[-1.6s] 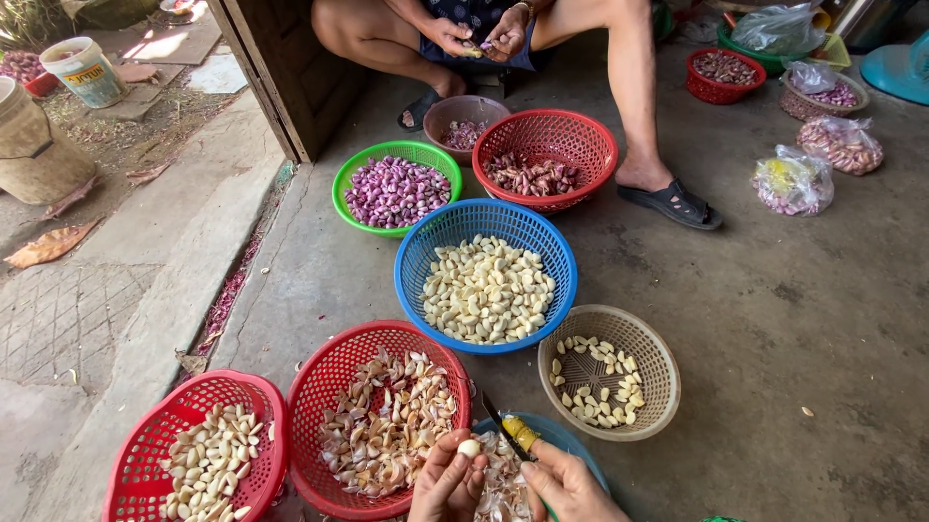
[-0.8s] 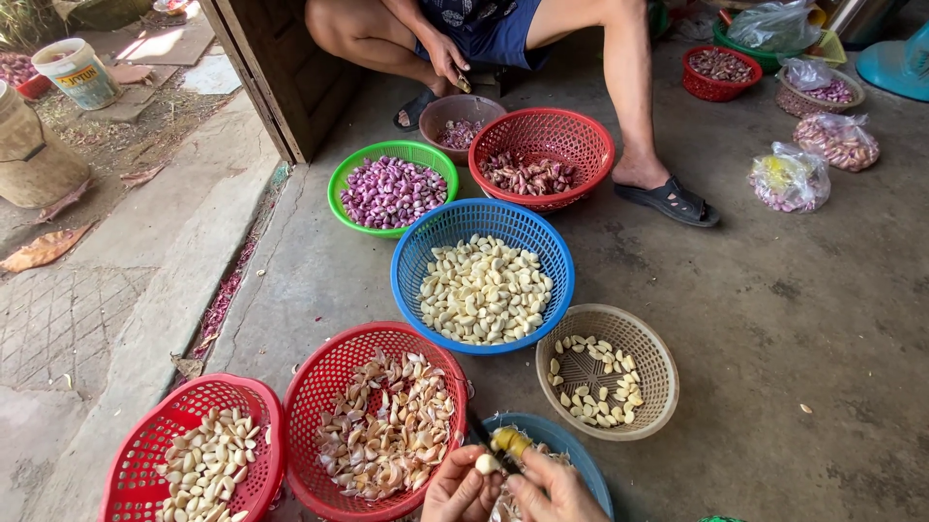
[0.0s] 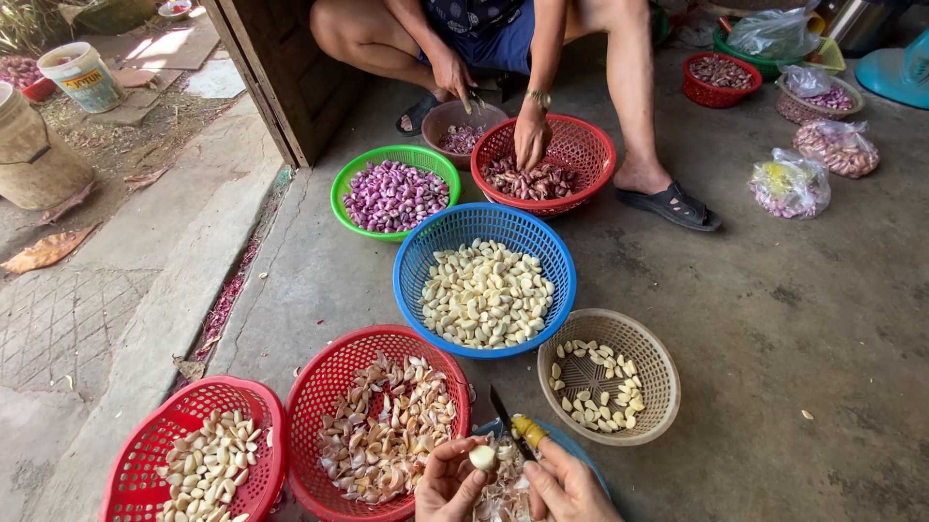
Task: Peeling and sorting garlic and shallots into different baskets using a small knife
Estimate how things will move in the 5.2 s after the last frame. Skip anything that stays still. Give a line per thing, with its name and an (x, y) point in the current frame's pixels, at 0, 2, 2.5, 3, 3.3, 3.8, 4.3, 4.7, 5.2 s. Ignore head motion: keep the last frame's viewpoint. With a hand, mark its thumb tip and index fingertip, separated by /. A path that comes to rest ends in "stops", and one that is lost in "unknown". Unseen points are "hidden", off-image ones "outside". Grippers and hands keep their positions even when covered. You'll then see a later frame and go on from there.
small knife with green handle: (524, 448) (506, 469) (497, 475) (510, 475) (517, 473) (521, 466) (534, 486) (566, 504) (593, 499)
left hand: (482, 475)/(470, 447) (484, 456)/(471, 437) (494, 471)/(470, 459) (483, 467)/(476, 455) (482, 469)/(470, 451) (478, 466)/(477, 442) (467, 452)/(478, 437) (494, 489)/(502, 476) (514, 511)/(511, 489)
right hand: (523, 468)/(510, 438) (514, 488)/(514, 452) (502, 490)/(484, 457) (506, 491)/(484, 450) (516, 477)/(497, 439) (521, 463)/(496, 437) (523, 464)/(504, 443) (550, 477)/(529, 429) (580, 467)/(547, 441)

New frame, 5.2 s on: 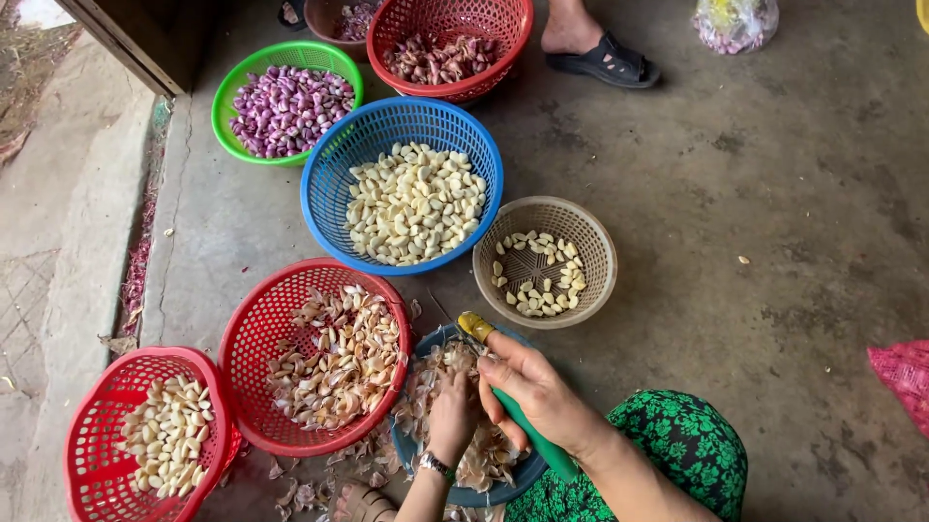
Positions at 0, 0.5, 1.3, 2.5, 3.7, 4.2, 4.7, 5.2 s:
small knife with green handle: (496, 389) (494, 391) (446, 410) (443, 389) (434, 411) (434, 407) (441, 377) (442, 398)
left hand: (470, 400)/(463, 382) (486, 378)/(487, 373) (434, 404)/(422, 395) (419, 392)/(416, 384) (424, 396)/(420, 373) (429, 397)/(420, 384) (422, 394)/(420, 370) (418, 394)/(426, 382)
right hand: (478, 363)/(450, 343) (478, 370)/(451, 346) (446, 422)/(441, 402) (449, 406)/(431, 376) (438, 422)/(432, 379) (440, 421)/(431, 381) (446, 395)/(437, 377) (448, 412)/(446, 378)

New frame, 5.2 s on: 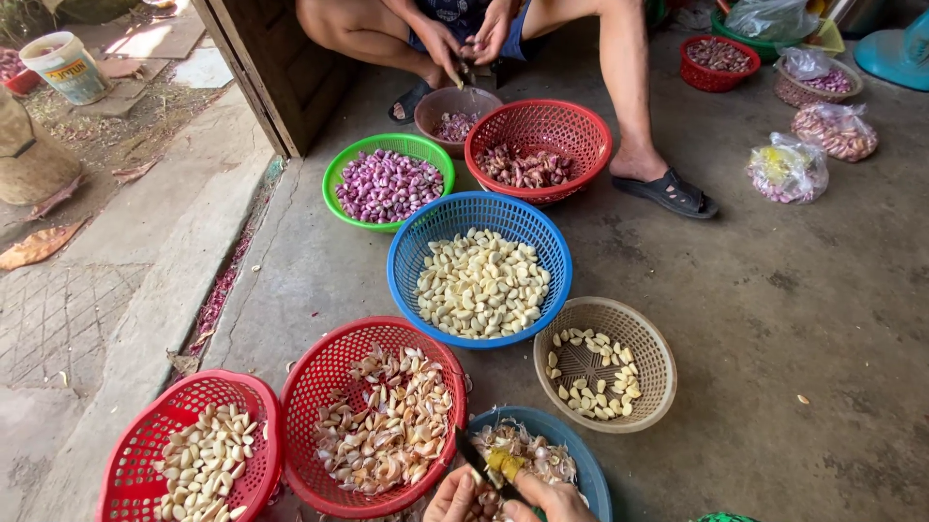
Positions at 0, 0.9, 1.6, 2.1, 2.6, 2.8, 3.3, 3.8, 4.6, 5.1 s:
small knife with green handle: (502, 487) (537, 468) (528, 462) (518, 464) (499, 480) (497, 488) (504, 482) (512, 480) (525, 477) (539, 470)
left hand: (469, 478)/(477, 467) (434, 445)/(430, 434) (369, 394)/(346, 373) (414, 439)/(415, 441) (485, 470)/(480, 464) (478, 472)/(484, 453) (487, 483)/(473, 462) (478, 476)/(465, 452) (475, 477)/(482, 456) (473, 471)/(476, 426)
right hand: (510, 504)/(506, 466) (533, 477)/(524, 475) (524, 472)/(513, 461) (514, 476)/(505, 465) (508, 493)/(510, 459) (507, 504)/(513, 469) (508, 492)/(478, 468) unknown

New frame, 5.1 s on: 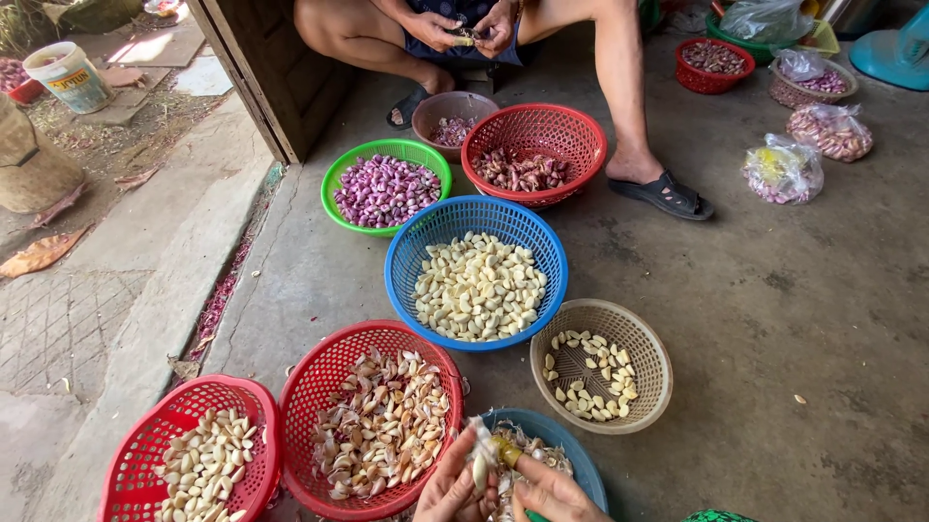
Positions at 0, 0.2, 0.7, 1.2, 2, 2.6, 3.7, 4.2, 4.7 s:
small knife with green handle: (535, 470) (540, 467) (554, 467) (557, 468) (513, 472) (516, 466) (490, 483) (503, 481) (510, 476)
left hand: (470, 472)/(473, 427) (470, 471)/(464, 424) (482, 449)/(479, 423) (354, 426)/(365, 403) (376, 427)/(387, 401) (380, 429)/(378, 416) (471, 473)/(474, 463) (476, 473)/(466, 458) (480, 471)/(473, 452)

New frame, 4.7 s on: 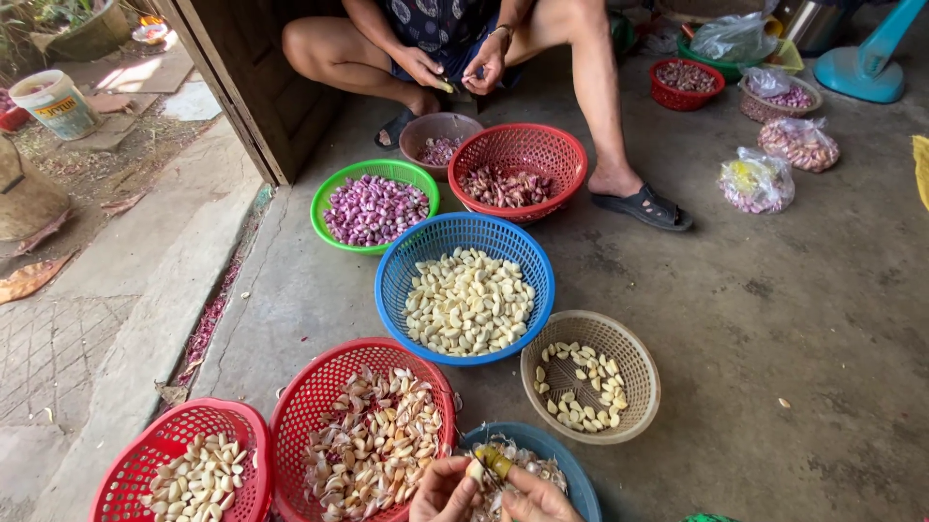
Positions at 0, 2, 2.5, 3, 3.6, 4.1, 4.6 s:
small knife with green handle: (502, 486) hidden hidden hidden (482, 470) (495, 461) (508, 457)
left hand: (474, 483)/(466, 465) (414, 383)/(410, 390) (350, 404)/(347, 420) (354, 443)/(358, 441) (454, 455)/(449, 454) (469, 441)/(463, 452) (478, 434)/(476, 430)

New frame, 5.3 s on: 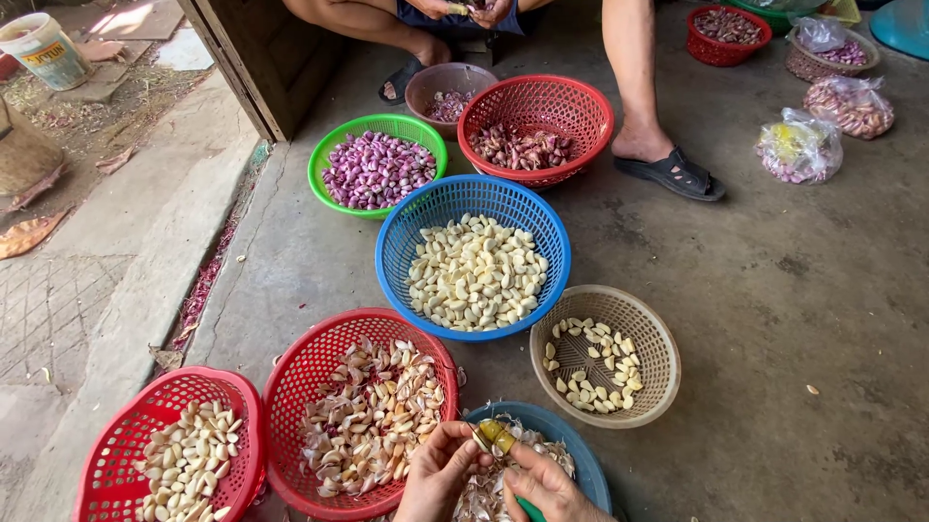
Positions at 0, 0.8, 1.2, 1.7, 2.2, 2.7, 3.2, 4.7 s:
left hand: (473, 445)/(473, 434) (475, 454)/(469, 441) (473, 457)/(468, 444) (472, 460)/(466, 449) (471, 461)/(464, 450) (473, 464)/(468, 452) (472, 462)/(463, 452) (468, 465)/(459, 449)
right hand: (505, 471)/(485, 435) (510, 475)/(485, 443) (511, 475)/(485, 448) (511, 483)/(486, 454) (511, 486)/(491, 455) (511, 483)/(481, 468) (511, 491)/(498, 456) (513, 490)/(487, 453)

